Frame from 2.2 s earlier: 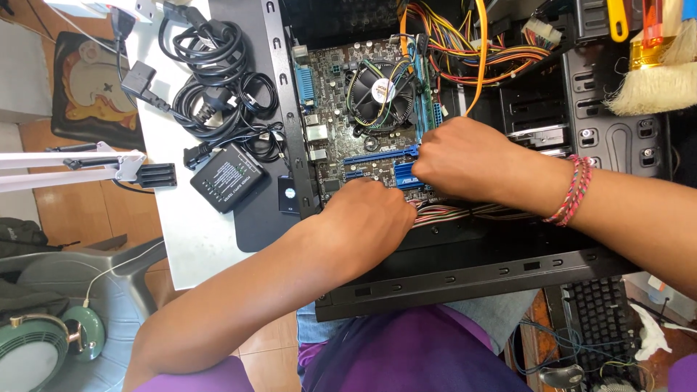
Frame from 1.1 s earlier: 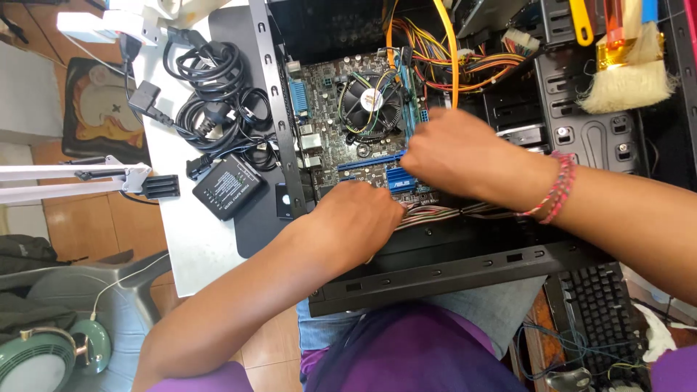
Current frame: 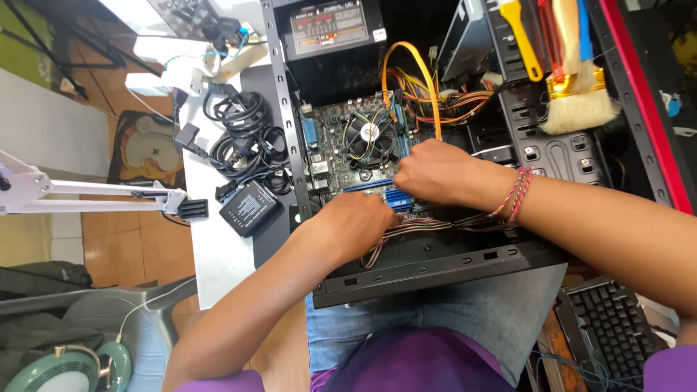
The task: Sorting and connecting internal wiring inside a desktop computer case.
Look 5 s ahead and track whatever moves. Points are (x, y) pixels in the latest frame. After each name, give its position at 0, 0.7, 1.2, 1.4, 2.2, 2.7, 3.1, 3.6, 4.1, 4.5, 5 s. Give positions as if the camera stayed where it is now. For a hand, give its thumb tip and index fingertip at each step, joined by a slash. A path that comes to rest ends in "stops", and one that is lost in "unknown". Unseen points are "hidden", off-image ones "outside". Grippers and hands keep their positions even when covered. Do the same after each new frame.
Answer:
orange SATA cable: (430, 87) (428, 85) (444, 65) (456, 35) (409, 50) stops
left hand: (380, 226)/(380, 228) (387, 238)/(403, 214) (391, 241)/(391, 212) (391, 241)/(390, 213) (393, 237)/(399, 196) (394, 189)/(392, 170) (316, 181)/(305, 169) (198, 179)/(191, 171) (181, 167)/(186, 158) (258, 169)/(245, 140) (264, 156)/(238, 134)
right hand: (413, 186)/(422, 184) (421, 79)/(424, 34) (424, 54)/(429, 59) (444, 27)/(447, 39) (442, 16)/(457, 5) (384, 117)/(392, 108) (346, 204)/(353, 191) (235, 198)/(242, 185) (227, 137)/(229, 133) (254, 126)/(259, 121) (267, 131)/(264, 130)

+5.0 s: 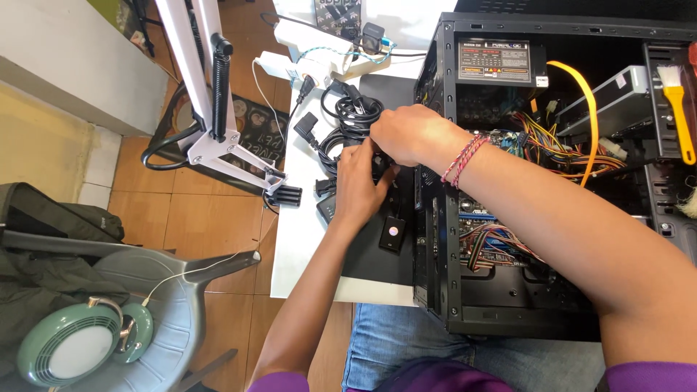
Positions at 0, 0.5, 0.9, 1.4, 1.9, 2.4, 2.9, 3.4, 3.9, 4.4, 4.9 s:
coiled black SATA cable: (379, 158) (381, 136) (450, 142) (604, 190) (625, 181) (615, 158) (618, 124) (603, 143) (599, 137) (601, 140) (614, 131)
left hand: (396, 173)/(379, 145) (393, 159)/(375, 138) (436, 173)/(430, 152) (655, 220)/(683, 168) (685, 211)/outside (670, 192)/(683, 162) (670, 155)/(677, 127) (666, 163)/(664, 132) (661, 158)/(666, 128) (683, 158)/(668, 140) outside/(677, 134)
right hand: (407, 150)/(401, 148) (394, 129)/(385, 116) (480, 160)/(473, 132) (658, 234)/(651, 185) outside (692, 201)/(684, 183) outside (687, 183)/(696, 167) (679, 182)/outside outside outside

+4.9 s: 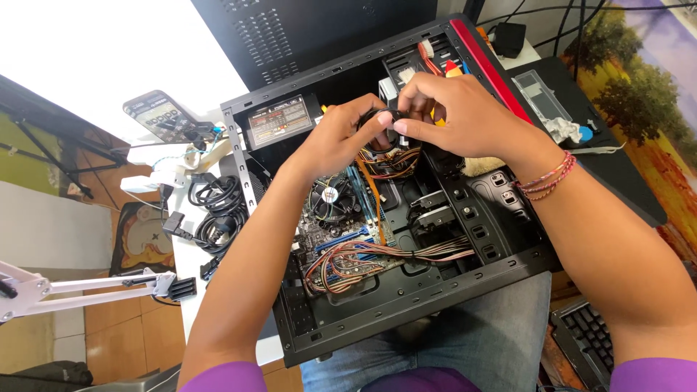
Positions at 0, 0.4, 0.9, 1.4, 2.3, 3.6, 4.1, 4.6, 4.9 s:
coiled black SATA cable: (386, 126) (377, 128) (383, 138) (383, 126) (386, 127) (389, 123) (389, 112) (384, 103) (392, 96)
left hand: (388, 117)/(388, 124) (388, 122)/(385, 127) (390, 129)/(385, 136) (367, 121)/(382, 129) (376, 118)/(377, 111) (384, 125)/(384, 115) (389, 127)/(388, 103) (377, 111)/(383, 93) (373, 107)/(378, 87)
right hand: (399, 131)/(407, 113) (397, 131)/(399, 116) (402, 137)/(405, 123) (393, 124)/(393, 115) (399, 111)/(388, 104) (404, 131)/(404, 116) (393, 127)/(401, 118) (390, 120)/(395, 100) (401, 102)/(411, 96)

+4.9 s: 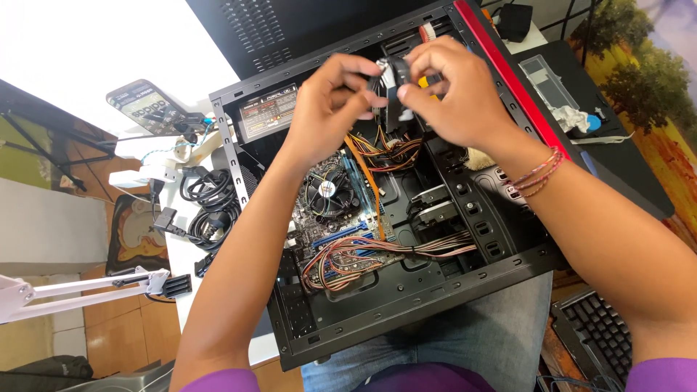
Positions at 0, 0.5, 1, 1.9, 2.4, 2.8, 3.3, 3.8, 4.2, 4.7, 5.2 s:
coiled black SATA cable: (392, 83) (383, 82) (389, 114) (381, 127) (383, 127) (387, 133) (387, 128) (393, 129) (393, 137) stops
left hand: (372, 95)/(377, 73) (374, 107)/(366, 90) (383, 120)/(385, 84) (380, 110)/(378, 103) (383, 107)/(381, 103) (384, 110)/(384, 104) (384, 112)/(384, 108) (384, 116)/(382, 112) (382, 117)/(382, 117) (386, 119)/(386, 123) (389, 118)/(384, 115)
right hand: (402, 89)/(412, 82) (422, 64)/(420, 68) (394, 123)/(398, 101) (389, 118)/(391, 86) (402, 84)/(388, 80) (399, 92)/(387, 91) (395, 94)/(386, 98) (405, 87)/(393, 99) (414, 89)/(393, 101) (412, 92)/(396, 101) (404, 119)/(392, 100)

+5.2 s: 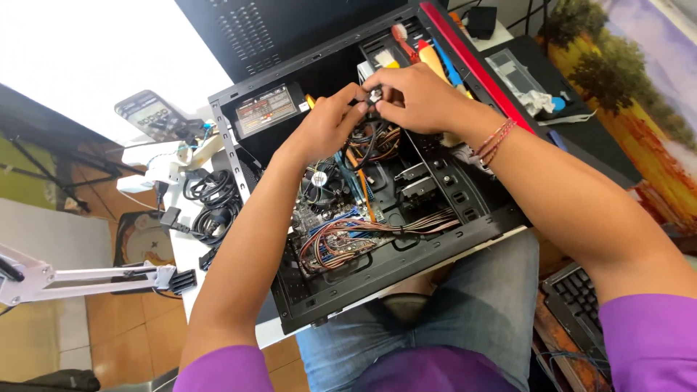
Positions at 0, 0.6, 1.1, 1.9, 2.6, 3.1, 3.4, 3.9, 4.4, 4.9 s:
coiled black SATA cable: (372, 124) (367, 125) (358, 127) (348, 132) (340, 133) (342, 135) (346, 135) (341, 140) stops
red toothbrush: (408, 49) (408, 49) (408, 49) (410, 61) (396, 43) (400, 73) (405, 64) (406, 69) (401, 76) (398, 79)
right hand: (380, 104)/(369, 88) (382, 106)/(374, 86) (375, 103)/(373, 83) (413, 59)/(421, 54) (411, 44)/(412, 37) (401, 79)/(421, 68) (402, 73)/(422, 64) (407, 77)/(424, 66) (405, 79)/(421, 68) (400, 78)/(418, 69)

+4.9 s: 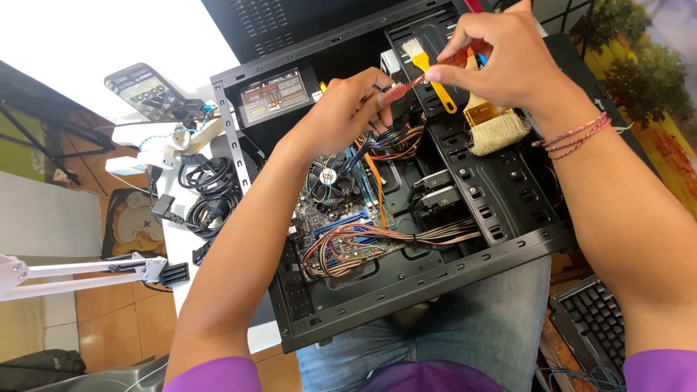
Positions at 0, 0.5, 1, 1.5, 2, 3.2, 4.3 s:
red toothbrush: (436, 72) (440, 66) (442, 67) (444, 61) (443, 60) (440, 68) (446, 62)

